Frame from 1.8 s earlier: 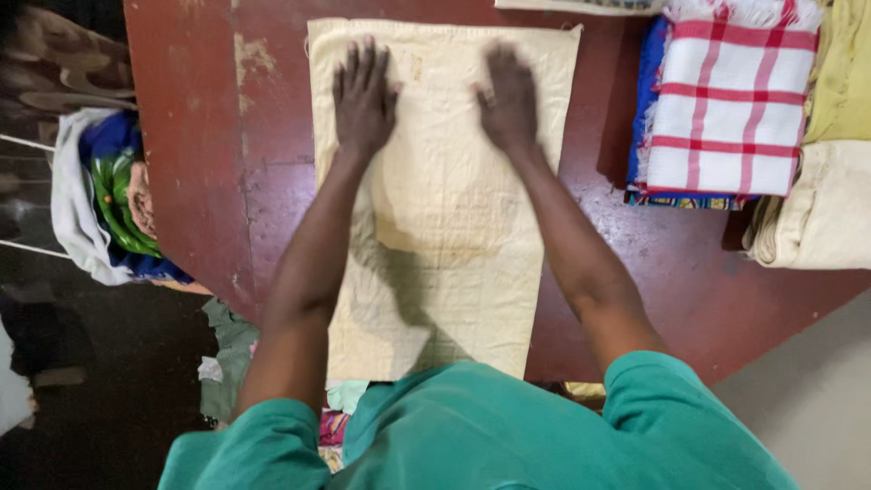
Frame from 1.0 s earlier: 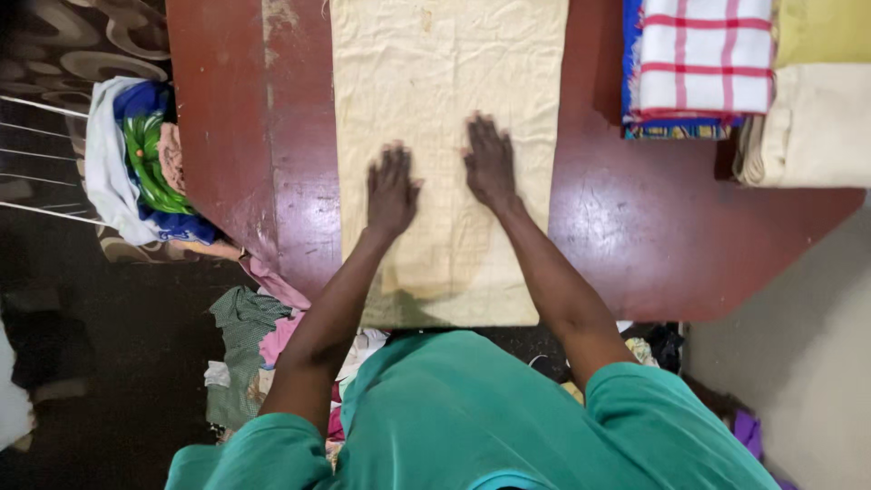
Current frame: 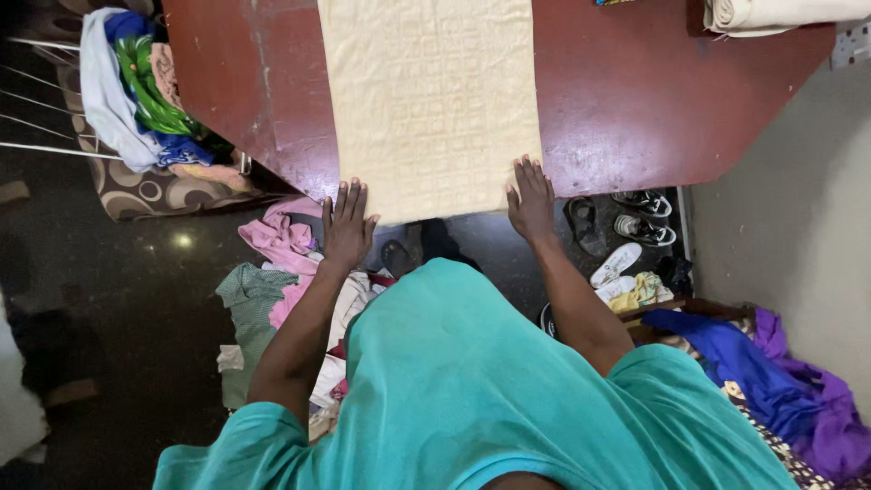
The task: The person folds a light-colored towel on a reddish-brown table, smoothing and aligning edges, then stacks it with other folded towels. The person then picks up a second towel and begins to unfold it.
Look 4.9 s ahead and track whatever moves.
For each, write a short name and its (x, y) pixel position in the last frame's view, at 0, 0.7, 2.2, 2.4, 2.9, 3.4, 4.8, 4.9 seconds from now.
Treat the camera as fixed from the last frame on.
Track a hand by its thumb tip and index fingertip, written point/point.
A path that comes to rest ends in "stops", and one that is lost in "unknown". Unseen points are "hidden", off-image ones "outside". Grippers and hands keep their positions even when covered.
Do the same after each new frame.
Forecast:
cream towel: (433, 75) (432, 76) (426, 73) (422, 80) (420, 79) (381, 99) (383, 73) (385, 75)
left hand: (376, 215)/(363, 184) (397, 178)/(397, 169) outside outside outside outside (319, 65)/(328, 43) (318, 67)/(330, 47)
right hand: (510, 186)/(518, 161) (527, 130)/(531, 120) (535, 39)/(548, 36) (533, 44)/(546, 41) (514, 39)/(521, 42) (392, 44)/(403, 42) (333, 76)/(341, 46) (334, 79)/(342, 50)

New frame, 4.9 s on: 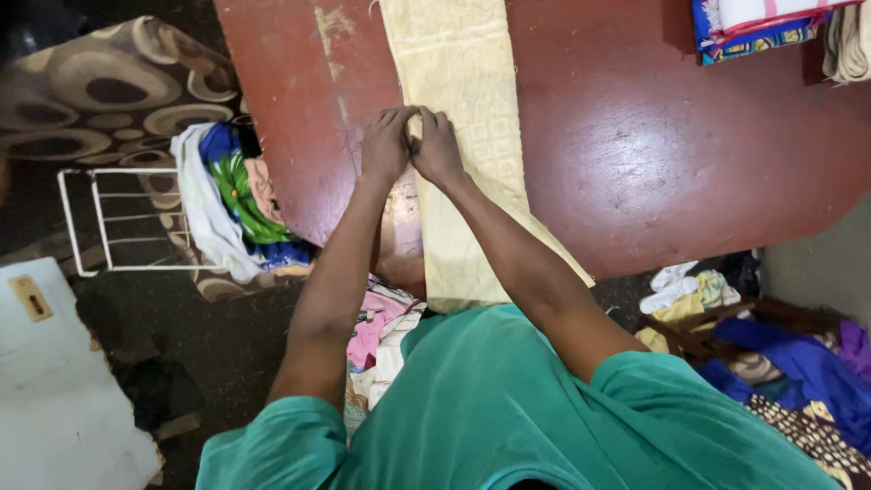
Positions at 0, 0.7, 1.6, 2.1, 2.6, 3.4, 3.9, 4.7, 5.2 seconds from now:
cream towel: (468, 133) (454, 149) (453, 140) (475, 133) (478, 159) (462, 150) (466, 157) (473, 153) (480, 159)
left hand: (402, 132)/(414, 111) (393, 128)/(405, 107) (421, 224)/(415, 200) (437, 216)/(427, 177) (444, 241)/(430, 249) (404, 266)/(400, 266) (404, 260)/(401, 264) (433, 268)/(428, 272) (446, 282)/(441, 278)
right hand: (414, 138)/(423, 110) (425, 228)/(413, 204) (445, 249)/(445, 232) (484, 284)/(481, 262) (454, 295)/(451, 274) (501, 252)/(511, 249) (497, 258)/(502, 257) (517, 259)/(523, 257) (534, 263)/(540, 258)

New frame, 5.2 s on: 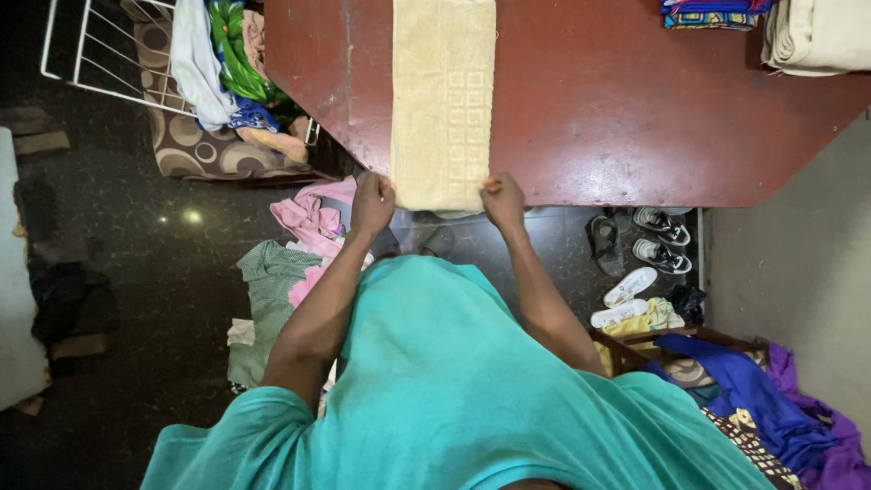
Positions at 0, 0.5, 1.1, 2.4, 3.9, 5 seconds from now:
cream towel: (442, 71) (436, 66) (424, 58) (405, 63) (430, 88) (443, 100)
left hand: (392, 187)/(388, 183) (391, 159)/(390, 135) (402, 78)/(395, 46) outside (387, 92)/(395, 78) (426, 55)/(403, 17)
right hand: (479, 189)/(486, 187) (467, 143)/(469, 138) (415, 59)/(413, 28) outside (479, 92)/(473, 77) (468, 51)/(493, 22)

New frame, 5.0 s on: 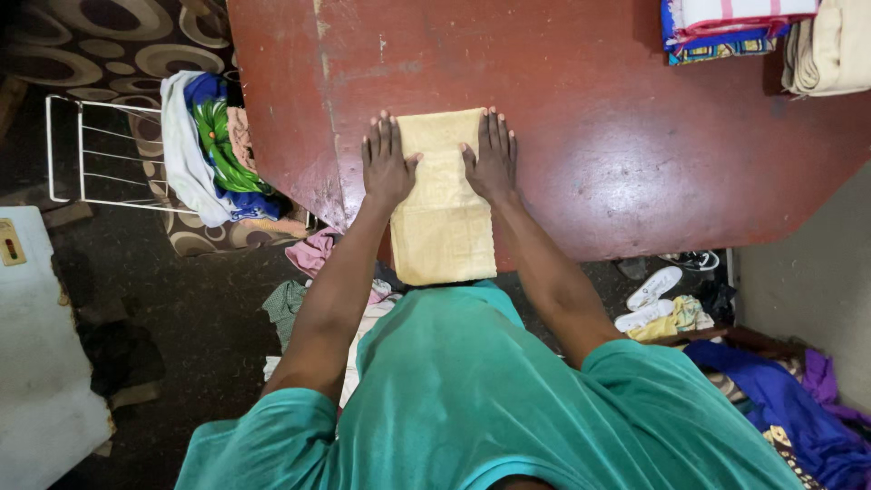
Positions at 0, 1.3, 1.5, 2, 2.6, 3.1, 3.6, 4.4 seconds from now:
cream towel: (441, 197) (428, 138) (426, 141) (424, 144) (421, 140) (446, 182) stops
left hand: (417, 154)/(389, 119) (416, 95)/(394, 57) (411, 96)/(391, 59) (423, 137)/(413, 104) (429, 142)/(416, 105) (376, 112)/(390, 115) (405, 119)/(400, 112) (405, 179)/(388, 157)
right hand: (463, 145)/(487, 112) (440, 84)/(454, 51) (443, 77)/(450, 52) (424, 12)/outside (420, 13)/outside (460, 155)/(456, 142) (457, 198)/(451, 187) (491, 182)/(506, 170)

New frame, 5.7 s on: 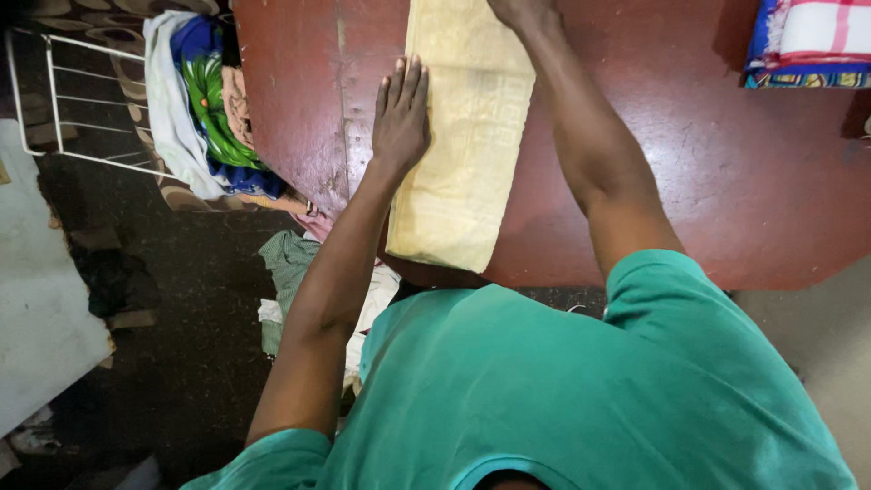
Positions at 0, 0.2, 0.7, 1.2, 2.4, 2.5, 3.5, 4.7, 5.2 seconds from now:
cream towel: (460, 120) (456, 118) (455, 125) (461, 171) (452, 148) (453, 150) (448, 121) (454, 192) (450, 186)
left hand: (421, 112)/(421, 69) (439, 121)/(441, 88) (432, 87)/(441, 84) (424, 67)/(442, 77) (452, 169)/(439, 130) (450, 169)/(439, 132) (433, 188)/(429, 161) (438, 177)/(422, 142) (426, 183)/(405, 151)

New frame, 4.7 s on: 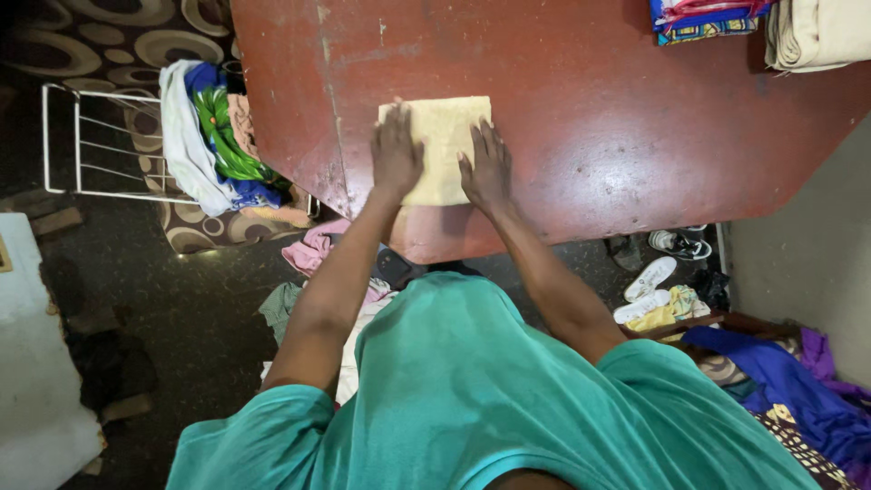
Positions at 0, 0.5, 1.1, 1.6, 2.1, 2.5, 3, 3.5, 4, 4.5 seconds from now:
cream towel: (437, 151) (432, 147) (430, 175) (484, 228) (571, 287) (674, 303) (836, 252) outside outside outside
left hand: (419, 139)/(401, 108) (409, 147)/(386, 117) (399, 169)/(381, 157) (461, 208)/(457, 185) (560, 265)/(555, 242) (671, 282)/(662, 256) (842, 215)/(817, 193) outside outside outside
right hand: (461, 158)/(472, 129) (468, 144)/(490, 119) (463, 176)/(477, 173) (518, 240)/(523, 234) (608, 305)/(600, 294) (716, 322)/(700, 300) outside/(854, 259) outside outside outside

